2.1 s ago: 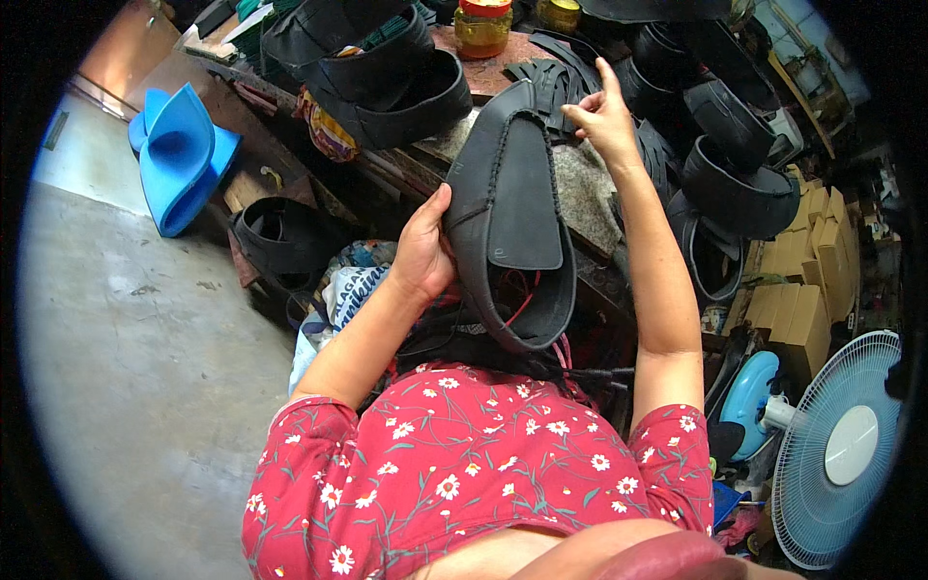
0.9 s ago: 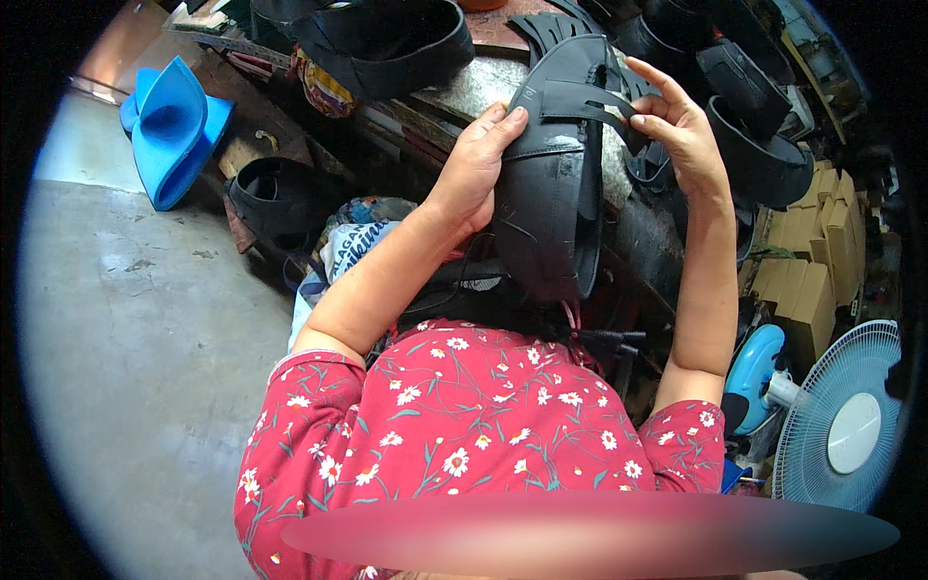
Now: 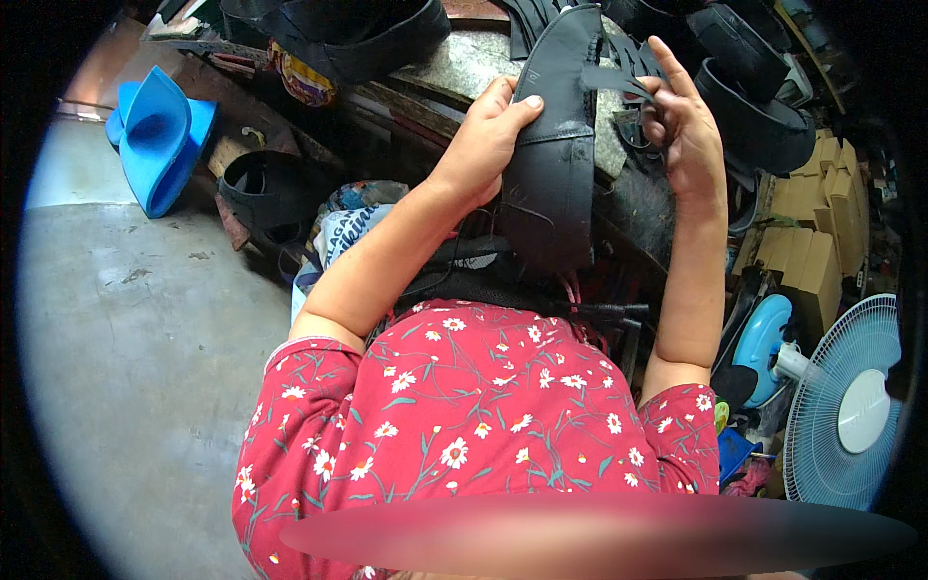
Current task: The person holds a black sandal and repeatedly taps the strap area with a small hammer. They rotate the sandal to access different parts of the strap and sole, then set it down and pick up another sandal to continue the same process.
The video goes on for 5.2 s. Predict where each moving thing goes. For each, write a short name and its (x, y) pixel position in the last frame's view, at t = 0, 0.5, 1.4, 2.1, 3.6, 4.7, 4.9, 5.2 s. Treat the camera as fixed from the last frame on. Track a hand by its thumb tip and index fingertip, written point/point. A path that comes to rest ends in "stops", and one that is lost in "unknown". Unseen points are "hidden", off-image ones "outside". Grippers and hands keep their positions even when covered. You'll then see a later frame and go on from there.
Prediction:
black slotted strap piece: (629, 87) (620, 150) (627, 141) (622, 148) (620, 153) (619, 154) (613, 152) (611, 142)
left hand: (539, 98)/(547, 87) (552, 96)/(558, 85) (564, 89)/(577, 78) (565, 92)/(579, 82) (588, 125)/(577, 86) (588, 129)/(576, 90) (584, 127)/(572, 87) (575, 127)/(570, 89)
right hand: (658, 105)/(654, 45) (630, 146)/(632, 83) (626, 138)/(624, 66) (617, 140)/(608, 74) (607, 146)/(599, 74) (597, 141)/(595, 70) (592, 142)/(590, 67) (581, 151)/(585, 72)

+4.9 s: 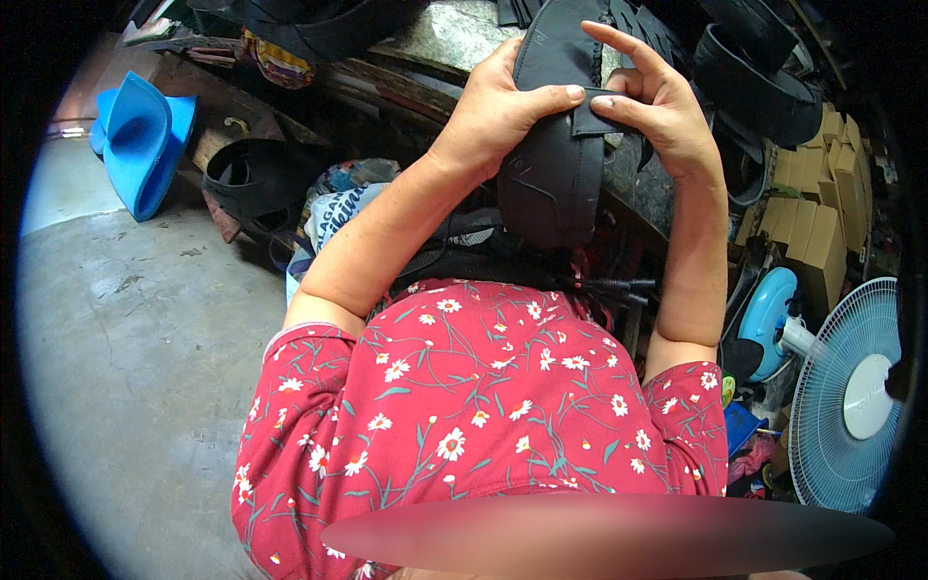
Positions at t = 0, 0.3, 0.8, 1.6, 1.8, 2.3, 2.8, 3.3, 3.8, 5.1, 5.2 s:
black loafer-style shoe upper: (555, 120) (555, 121) (553, 121) (556, 118) (556, 116) (554, 120) (554, 118) (577, 85) (567, 75) (595, 85) (592, 84)
black slotted strap piece: (615, 120) (612, 110) (608, 102) (603, 111) (605, 109) (604, 113) (594, 106) (638, 94) (628, 86) (549, 104) (554, 107)
left hand: (582, 94)/(567, 51) (572, 93)/(564, 54) (557, 92)/(555, 50) (565, 85)/(566, 50) (564, 84)/(564, 50) (572, 87)/(560, 49) (573, 85)/(559, 50) (608, 107)/(576, 39) (601, 92)/(588, 57) (551, 98)/(548, 77) (547, 91)/(540, 78)
right hand: (591, 109)/(586, 30) (580, 119)/(580, 35) (582, 110)/(580, 31) (598, 97)/(598, 23) (598, 94)/(596, 21) (590, 92)/(591, 18) (600, 123)/(589, 78) (633, 133)/(709, 87) (610, 129)/(702, 61) (632, 113)/(688, 47) (626, 111)/(690, 41)

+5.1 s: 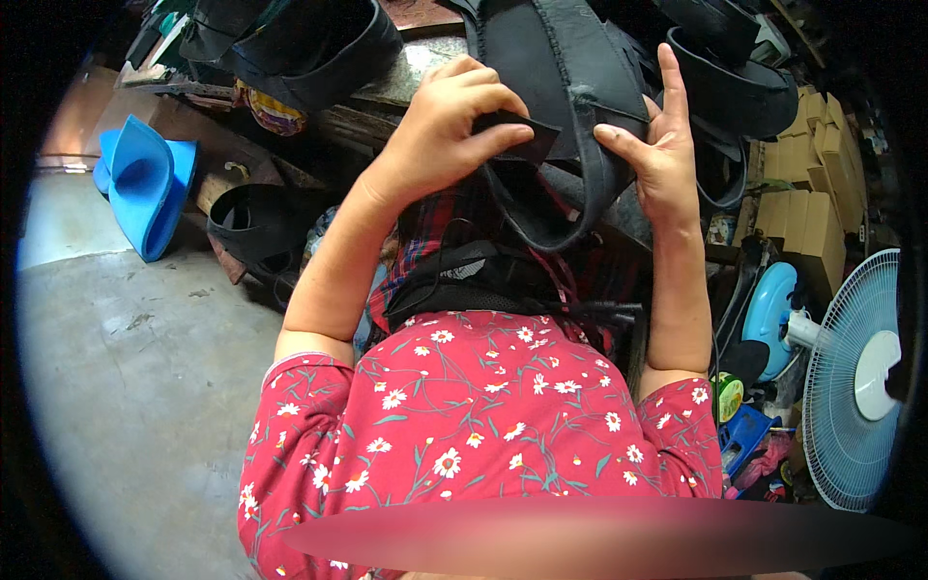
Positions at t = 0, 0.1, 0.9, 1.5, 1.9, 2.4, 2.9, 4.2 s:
black slotted strap piece: (519, 135) (524, 137) (531, 111) (526, 109) (524, 103) (526, 108) (531, 108) (537, 109)
left hand: (520, 129)/(515, 109) (515, 123)/(508, 111) (544, 92)/(531, 89) (534, 88)/(520, 90) (543, 91)/(523, 88) (548, 96)/(527, 96) (552, 101)/(528, 94) (552, 103)/(531, 81)
right hand: (599, 132)/(649, 56) (594, 131)/(649, 50) (576, 118)/(617, 42) (581, 112)/(614, 47) (580, 111)/(614, 48) (580, 117)/(619, 50) (585, 116)/(616, 57) (566, 128)/(600, 63)

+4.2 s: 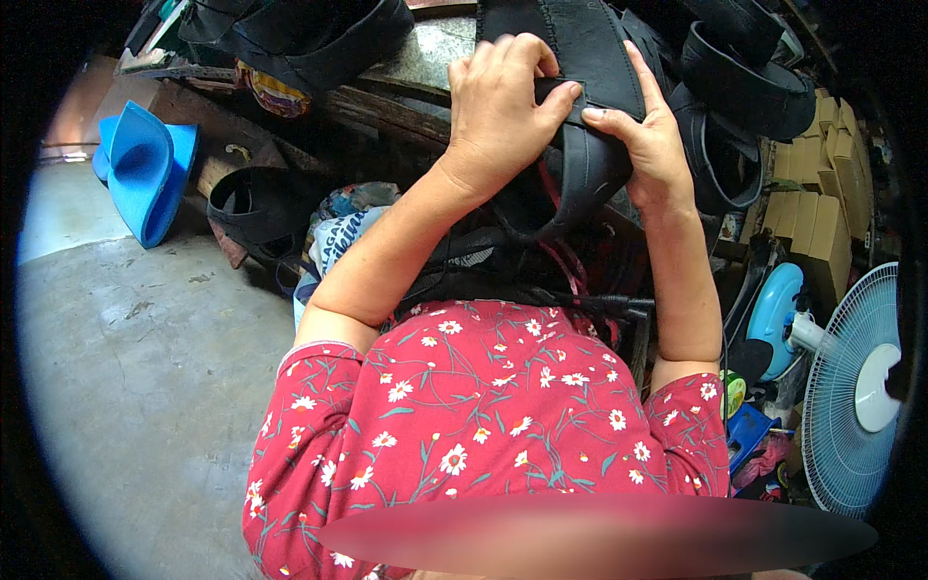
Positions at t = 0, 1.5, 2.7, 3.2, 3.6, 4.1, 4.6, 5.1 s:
black loafer-style shoe upper: (577, 104) (585, 102) (591, 94) (583, 93) (574, 115) (548, 112) (571, 130) (569, 118)
black slotted strap piece: (554, 96) hidden (571, 112) (568, 116) (571, 109) (551, 106) (573, 124) (574, 118)
left hand: (571, 90)/(550, 66) (570, 113)/(569, 109) (579, 85)/(569, 69) (571, 85)/(570, 73) (486, 66)/(499, 50) (490, 81)/(496, 43) (501, 121)/(518, 109) (488, 98)/(509, 66)
right hand: (584, 117)/(620, 52) (596, 105)/(636, 40) (597, 120)/(644, 33) (590, 105)/(625, 29) (652, 103)/(648, 24) (621, 118)/(597, 91) (641, 115)/(631, 83) (655, 116)/(645, 75)

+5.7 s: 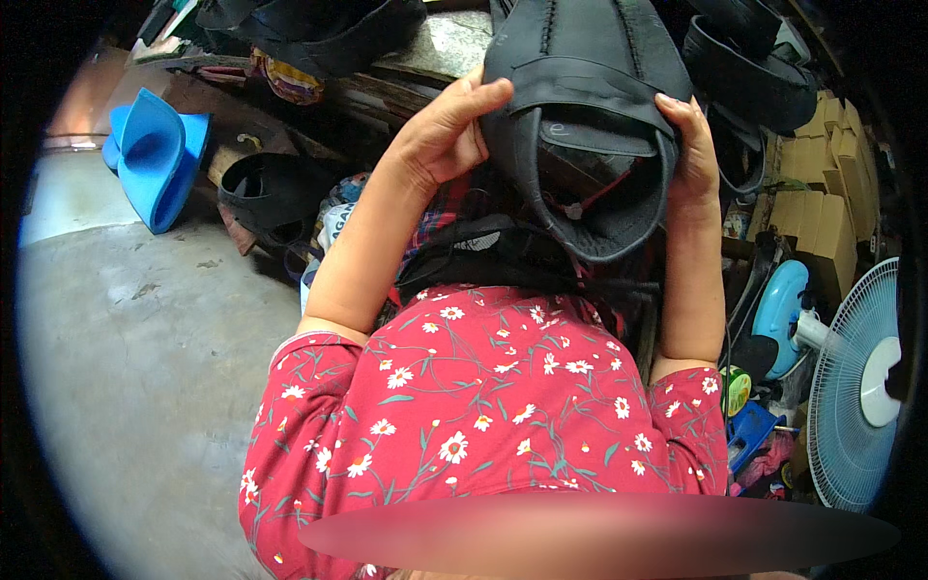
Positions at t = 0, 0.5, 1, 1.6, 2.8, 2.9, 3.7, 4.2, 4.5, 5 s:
black loafer-style shoe upper: (584, 99) (573, 115) (588, 110) (591, 101) (573, 100) (571, 102) (562, 100) (573, 124) (575, 112) (582, 87)
black slotted strap piece: (586, 88) (574, 112) (594, 127) (601, 106) (579, 99) (577, 100) (563, 121) (576, 125) (581, 103) (569, 90)
left hand: (506, 84)/(532, 56) (493, 107)/(524, 68) (528, 127)/(541, 80) (546, 68)/(558, 75) (497, 98)/(520, 60) (495, 98)/(519, 57) (500, 96)/(502, 68) (492, 98)/(548, 65) (501, 82)/(547, 68) (502, 60)/(462, 18)
right hand: (661, 100)/(655, 82) (658, 124)/(655, 94) (657, 129)/(648, 86) (655, 118)/(643, 84) (662, 110)/(652, 84) (662, 111)/(652, 82) (635, 127)/(635, 84) (651, 118)/(639, 104) (649, 100)/(612, 90) (633, 93)/(629, 56)

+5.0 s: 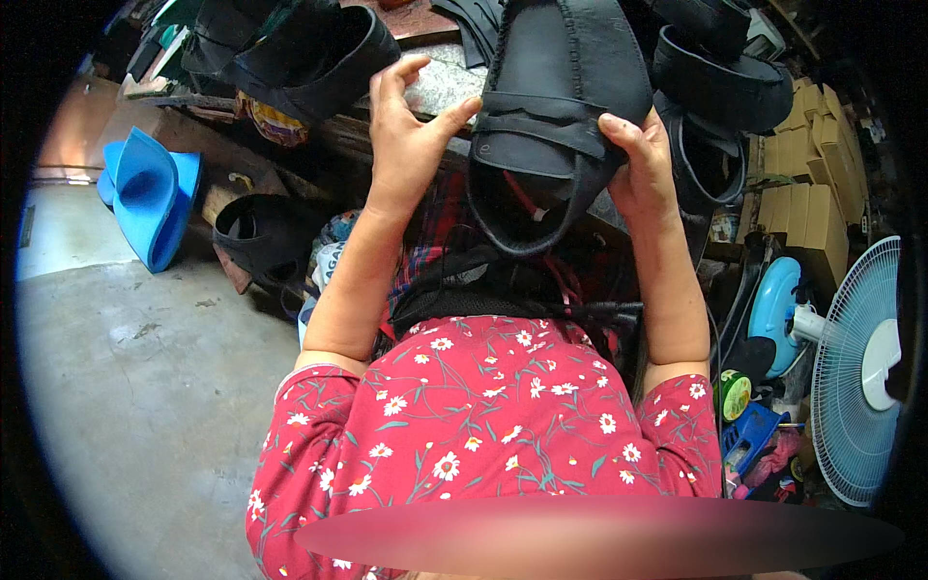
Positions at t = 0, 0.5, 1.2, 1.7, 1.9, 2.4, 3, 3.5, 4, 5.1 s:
black slotted strap piece: (541, 120) (557, 147) (545, 129) (551, 124) (546, 128) (530, 125) (547, 115) (555, 138) (551, 134) (551, 99)
left hand: (473, 96)/(433, 56) (546, 125)/(540, 113) (546, 153)/(542, 133) (546, 128)/(541, 122) (545, 164)/(546, 152) (519, 175)/(538, 155) (531, 173)/(560, 153) (546, 122)/(549, 105) (553, 110)/(547, 82) (466, 107)/(474, 91)
right hand: (603, 117)/(598, 79) (578, 138)/(580, 87) (579, 119)/(574, 88) (567, 125)/(572, 92) (571, 127)/(576, 99) (592, 108)/(582, 78) (586, 113)/(593, 70) (568, 130)/(588, 73) (573, 127)/(583, 71) (625, 106)/(619, 64)

